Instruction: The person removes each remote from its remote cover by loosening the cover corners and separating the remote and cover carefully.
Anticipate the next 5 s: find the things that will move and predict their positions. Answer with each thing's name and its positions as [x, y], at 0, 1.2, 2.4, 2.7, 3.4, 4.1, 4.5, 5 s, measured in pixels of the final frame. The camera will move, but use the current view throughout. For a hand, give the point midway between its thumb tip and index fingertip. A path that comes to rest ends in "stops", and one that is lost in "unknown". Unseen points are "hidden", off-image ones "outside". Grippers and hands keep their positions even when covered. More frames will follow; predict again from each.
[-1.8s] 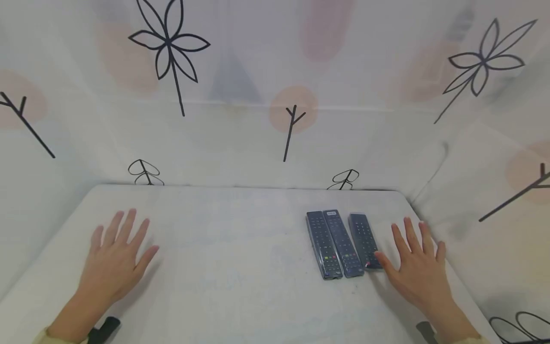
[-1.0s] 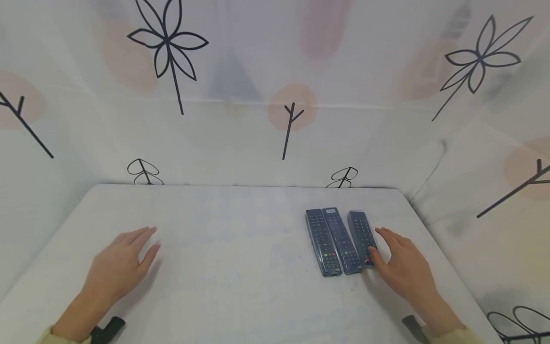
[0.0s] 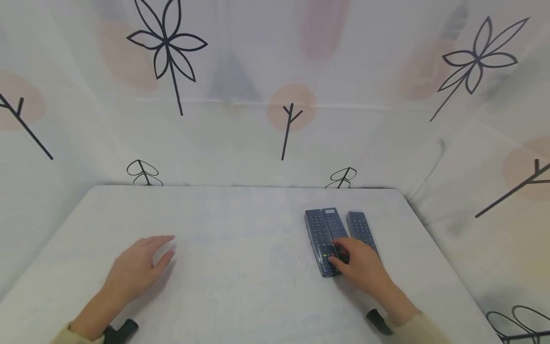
black remote control: [321, 243] [321, 244] [316, 243] [312, 245] [294, 256] [279, 276] [275, 281] [274, 280]
translucent blue remote cover: [321, 243] [321, 244] [316, 243] [312, 245] [294, 256] [279, 276] [275, 281] [274, 280]
left hand: [178, 246] [202, 254] [207, 254] [209, 252] [218, 249] [243, 251] [247, 253] [248, 257]
right hand: [341, 253] [334, 251] [332, 247] [329, 248] [314, 258] [301, 275] [296, 279] [296, 278]

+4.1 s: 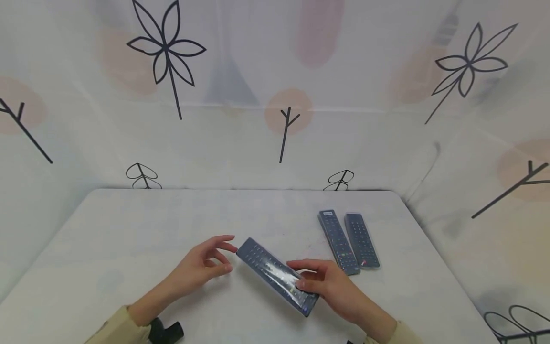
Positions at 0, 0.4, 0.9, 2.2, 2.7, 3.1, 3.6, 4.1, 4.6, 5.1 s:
black remote control: [278, 277] [273, 282] [272, 281] [268, 275] [268, 270] [262, 269] [257, 260] [256, 251] [263, 245] [265, 245]
translucent blue remote cover: [278, 277] [273, 282] [272, 281] [268, 275] [268, 270] [262, 269] [259, 262] [257, 256] [263, 252] [265, 253]
left hand: [241, 253] [246, 254] [246, 259] [243, 254] [246, 253] [246, 249] [248, 243] [258, 236] [269, 232] [273, 232]
right hand: [299, 276] [294, 280] [294, 279] [292, 273] [290, 271] [291, 265] [286, 252] [278, 238] [274, 230] [277, 230]

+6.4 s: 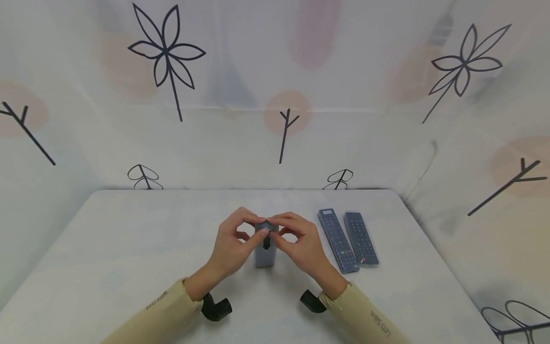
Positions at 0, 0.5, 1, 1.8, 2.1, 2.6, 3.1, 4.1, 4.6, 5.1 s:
right hand: [277, 229] [276, 228] [278, 224] [284, 219] stops

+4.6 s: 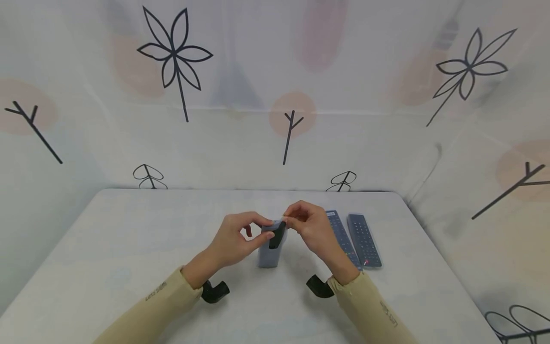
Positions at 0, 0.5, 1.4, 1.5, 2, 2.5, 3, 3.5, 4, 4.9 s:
left hand: [281, 232] [279, 232] [275, 229] [274, 229] [272, 227] [272, 225] stops
right hand: [291, 219] [291, 221] [284, 225] stops

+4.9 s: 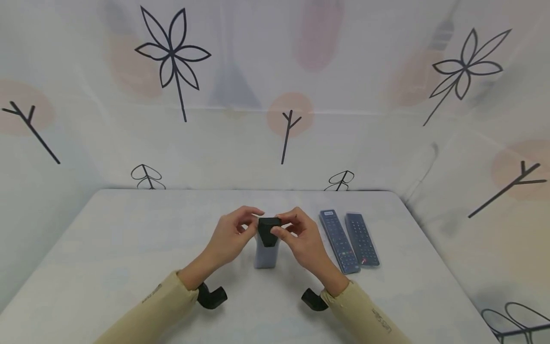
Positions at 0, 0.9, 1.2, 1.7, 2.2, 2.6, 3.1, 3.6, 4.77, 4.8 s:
left hand: [268, 220] [264, 227] [266, 229] [266, 229] [265, 231] [265, 233] [265, 236] [265, 239] [265, 246] [265, 245]
right hand: [282, 225] [286, 227] [286, 228] [287, 231] [288, 230] [289, 231] [288, 236] [288, 238] [286, 246] [286, 246]

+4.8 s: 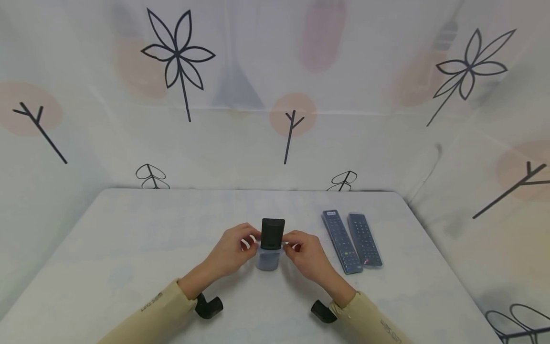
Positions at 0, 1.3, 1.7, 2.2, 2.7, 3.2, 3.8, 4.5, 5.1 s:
black remote control: [271, 243] [270, 241] [269, 245] [270, 244] [268, 250] [262, 306] [253, 293] [254, 276] [265, 243]
translucent blue remote cover: [268, 258] [268, 258] [267, 260] [267, 262] [268, 265] [267, 271] [266, 263] [267, 259] [270, 259]
left hand: [267, 244] [265, 245] [263, 250] [264, 252] [263, 256] [262, 265] [264, 258] [265, 261] [272, 256]
right hand: [288, 245] [289, 245] [288, 248] [287, 252] [287, 258] [284, 265] [284, 261] [284, 260] [286, 255]

